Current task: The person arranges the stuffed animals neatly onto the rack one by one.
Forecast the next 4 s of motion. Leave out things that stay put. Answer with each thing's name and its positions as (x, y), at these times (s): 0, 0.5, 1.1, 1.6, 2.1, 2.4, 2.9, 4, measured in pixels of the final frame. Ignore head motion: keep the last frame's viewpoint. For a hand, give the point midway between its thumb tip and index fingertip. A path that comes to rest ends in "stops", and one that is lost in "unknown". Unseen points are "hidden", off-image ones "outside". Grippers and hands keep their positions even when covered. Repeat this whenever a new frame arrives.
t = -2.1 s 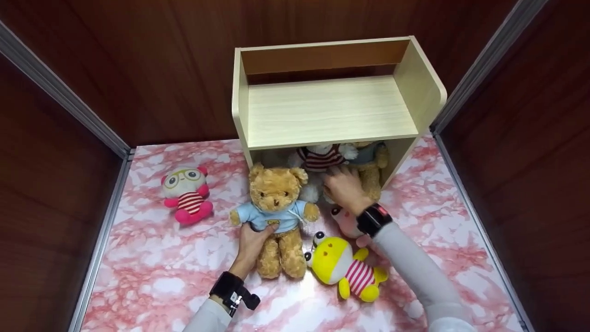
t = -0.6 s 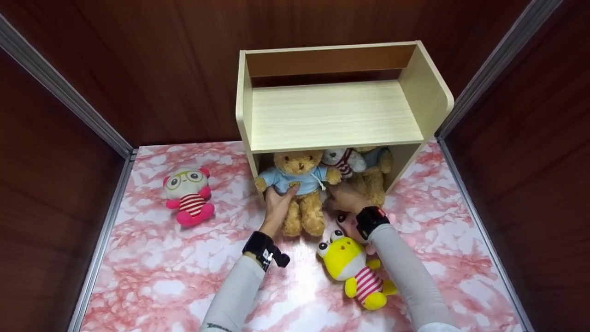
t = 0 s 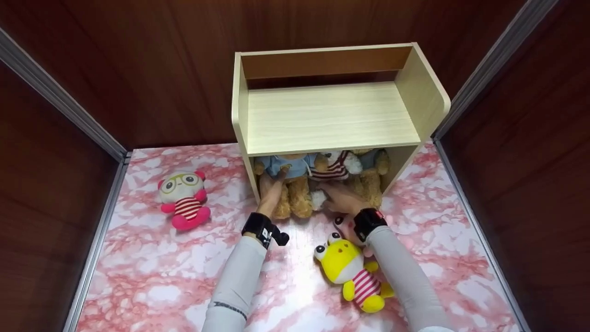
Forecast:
left hand: (287, 164) (279, 160) (307, 188) (304, 186) (299, 197) (290, 202) (269, 204) (266, 208)
right hand: (323, 192) (324, 192) (323, 193) (318, 195) (334, 191) (349, 195) (376, 204) (334, 231)

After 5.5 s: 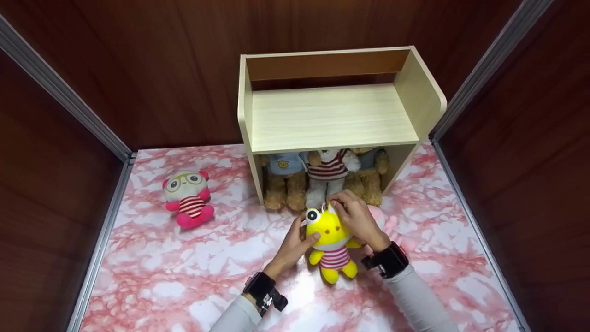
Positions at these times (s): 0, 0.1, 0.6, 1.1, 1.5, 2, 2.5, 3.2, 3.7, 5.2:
yellow plush frog: (330, 243) (328, 240) (319, 232) (312, 213) (315, 209) (319, 207) (359, 172) (385, 106) (381, 77) (382, 72)
left hand: (318, 218) (319, 221) (314, 219) (306, 202) (308, 197) (310, 197) (291, 199) (279, 209) stops
right hand: (335, 198) (335, 197) (336, 192) (331, 208) (328, 209) (336, 204) (373, 172) (395, 113) (394, 87) (407, 104)

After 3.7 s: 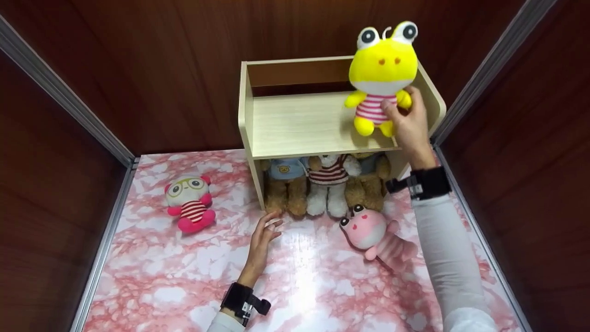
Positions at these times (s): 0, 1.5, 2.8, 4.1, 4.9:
pink plush frog: (376, 237) (376, 237) (376, 237) (376, 239) (343, 221)
left hand: (279, 216) (277, 218) (270, 217) (276, 218) (308, 211)
right hand: (393, 92) (407, 109) (391, 194) (378, 223) (355, 205)

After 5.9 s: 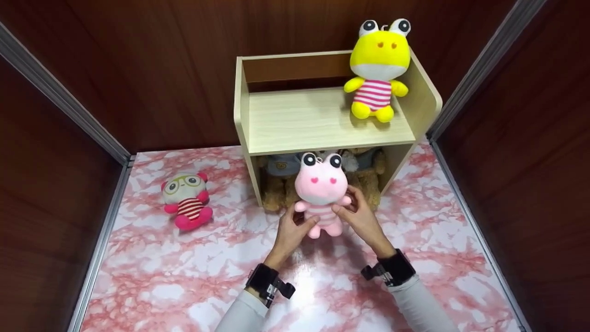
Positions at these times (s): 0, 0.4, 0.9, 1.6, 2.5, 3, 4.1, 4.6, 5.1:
pink plush frog: (322, 196) (320, 190) (327, 185) (332, 119) (320, 80) (327, 74) stops
left hand: (318, 207) (316, 202) (308, 197) (291, 203) (289, 204) (290, 204) (280, 206) (263, 199) (244, 193)
right hand: (342, 194) (337, 200) (340, 192) (344, 135) (333, 96) (339, 91) (348, 103) (359, 122) (372, 146)

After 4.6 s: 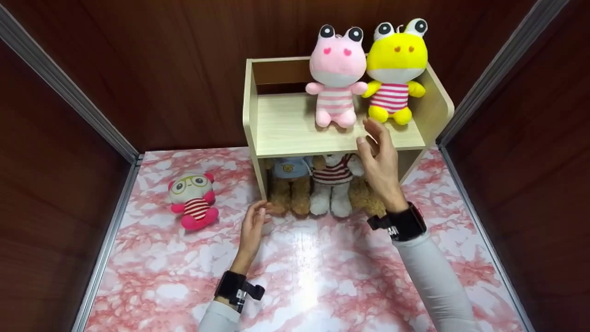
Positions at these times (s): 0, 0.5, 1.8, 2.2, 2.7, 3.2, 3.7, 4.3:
pink and white plush panda with glasses: (195, 200) (195, 200) (195, 200) (194, 198) (194, 198) (194, 196) (187, 172) (198, 150)
left hand: (269, 202) (250, 195) (184, 185) (184, 195) (190, 204) (191, 205) (191, 188) (211, 172)
right hand: (368, 127) (381, 151) (404, 179) (408, 181) (405, 183) stops

